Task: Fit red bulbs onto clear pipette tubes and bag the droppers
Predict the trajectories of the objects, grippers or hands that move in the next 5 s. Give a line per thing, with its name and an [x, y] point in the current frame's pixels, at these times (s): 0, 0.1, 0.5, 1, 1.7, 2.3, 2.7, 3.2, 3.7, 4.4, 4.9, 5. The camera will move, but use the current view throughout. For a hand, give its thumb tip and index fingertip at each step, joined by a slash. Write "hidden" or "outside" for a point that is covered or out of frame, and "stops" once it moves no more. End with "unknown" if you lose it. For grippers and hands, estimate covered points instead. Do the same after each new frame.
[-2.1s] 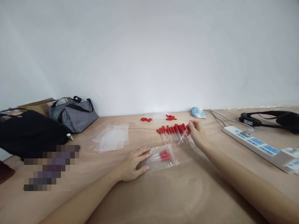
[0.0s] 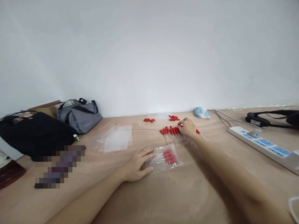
clear zip bag: [163, 159] [163, 159] [164, 159] [163, 159] [162, 159] [162, 160] [163, 160] [141, 156] [140, 141] stops
clear zip bag: hidden hidden hidden hidden hidden hidden hidden hidden hidden [132, 135] [167, 172] [166, 174]
red-bulb dropper: [182, 130] [182, 130] [186, 143] [181, 147] [162, 154] [161, 154] hidden hidden hidden hidden hidden hidden
right hand: [179, 125]/[178, 125] [179, 123]/[179, 123] [193, 131]/[194, 133] [187, 138]/[190, 141] [172, 155]/[174, 154] [171, 153]/[174, 157] [172, 149]/[173, 155] [172, 154]/[171, 152] [172, 156]/[171, 152] [172, 152]/[173, 153] [170, 179]/[164, 170] [168, 187]/[160, 172]

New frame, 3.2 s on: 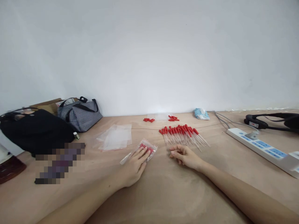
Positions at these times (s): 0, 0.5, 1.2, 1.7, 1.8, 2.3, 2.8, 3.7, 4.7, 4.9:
clear zip bag: [140, 154] [139, 140] stops
clear zip bag: hidden hidden [132, 134] [165, 171] [164, 173] [155, 182] [156, 177] [161, 160] stops
left hand: [147, 163]/[152, 151] [145, 137]/[141, 131] [130, 139]/[134, 135] [152, 157]/[156, 154] [151, 159]/[152, 160] [156, 186]/[164, 170] [163, 176]/[159, 156] [159, 170]/[159, 150] [158, 170]/[160, 155] [159, 170]/[160, 155]
right hand: [170, 153]/[169, 151] [170, 155]/[170, 152] [171, 151]/[171, 153] [168, 178]/[162, 168] [166, 186]/[158, 171] [166, 161]/[168, 155] [168, 161]/[168, 159] [172, 151]/[174, 158] [183, 126]/[183, 128] [184, 127]/[184, 127]

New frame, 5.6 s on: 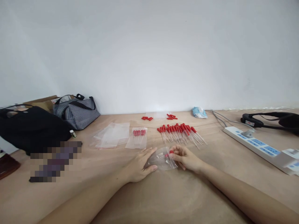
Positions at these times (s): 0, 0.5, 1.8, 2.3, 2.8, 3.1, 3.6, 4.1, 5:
red-bulb dropper: [166, 154] [160, 159] stops
red-bulb dropper: hidden hidden [186, 141] [168, 151] [160, 155] [160, 155] [160, 155] [160, 155] hidden
red-bulb dropper: hidden hidden hidden hidden hidden hidden [189, 132] [190, 135] [162, 154]
left hand: [156, 167]/[157, 149] [150, 168]/[154, 159] [152, 169]/[157, 157] [151, 169]/[155, 148] [151, 168]/[155, 149] [151, 169]/[157, 156] [151, 170]/[156, 156] [151, 169]/[157, 156] [151, 168]/[155, 150]
right hand: [170, 153]/[172, 152] [168, 157]/[169, 157] [194, 129]/[193, 130] [174, 146]/[177, 147] [171, 155]/[170, 153] [179, 138]/[180, 139] [183, 123]/[184, 124] [197, 125]/[196, 125] [169, 149]/[169, 149]

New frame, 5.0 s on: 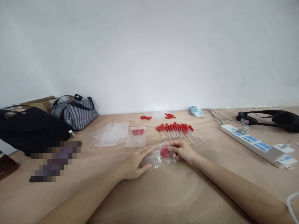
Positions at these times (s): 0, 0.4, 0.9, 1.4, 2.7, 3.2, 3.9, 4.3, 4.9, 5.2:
red-bulb dropper: hidden hidden [189, 130] [189, 130] [158, 152] [158, 151] [158, 151] [158, 150] hidden hidden
red-bulb dropper: hidden hidden hidden hidden hidden hidden hidden [190, 131] [181, 140] [180, 142]
left hand: [150, 165]/[154, 148] [150, 166]/[156, 152] stops
right hand: [167, 147]/[167, 147] [165, 147]/[166, 150] [185, 124]/[186, 125] [191, 119]/[192, 118] [172, 145]/[175, 147] [169, 154]/[168, 151] [187, 133]/[187, 131] [187, 130]/[188, 124] [180, 137]/[186, 133] [180, 141]/[185, 137]

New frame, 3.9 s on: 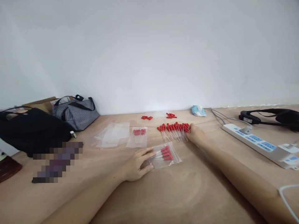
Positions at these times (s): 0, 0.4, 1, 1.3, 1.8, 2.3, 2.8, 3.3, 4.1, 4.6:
clear zip bag: [162, 156] [162, 156] [162, 156] [161, 156] [161, 155] [162, 155] [155, 165] [144, 146] [145, 135] [145, 135]
red-bulb dropper: hidden [192, 131] [183, 140] [182, 142] [161, 150] [160, 150] hidden hidden hidden hidden
right hand: [189, 133]/[189, 131] [188, 130]/[189, 123] [182, 137]/[187, 133] [182, 141]/[187, 137] [173, 148]/[175, 149] [170, 150]/[174, 153] [165, 153]/[168, 149] [168, 148]/[170, 143] [168, 148]/[169, 146] [171, 145]/[171, 145]

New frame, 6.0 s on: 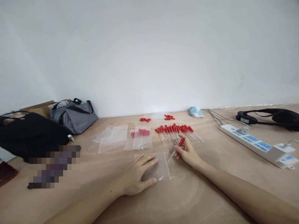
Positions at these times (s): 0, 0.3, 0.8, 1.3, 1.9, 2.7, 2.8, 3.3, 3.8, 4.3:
clear zip bag: [154, 167] [154, 164] [156, 163] [157, 162] [156, 162] [158, 156] [157, 157] [157, 155] [160, 157] [160, 157]
red-bulb dropper: [177, 149] [179, 147] [179, 149] [169, 153] [159, 160] [162, 158] [160, 159] [160, 158] [159, 160] [159, 161]
right hand: [175, 146]/[178, 135] [176, 145]/[179, 134] [177, 146]/[180, 135] [172, 147]/[172, 144] [163, 158]/[166, 156] [166, 157]/[169, 155] [166, 161]/[167, 157] [169, 155]/[168, 156] [186, 134]/[185, 133] [185, 131]/[185, 127]

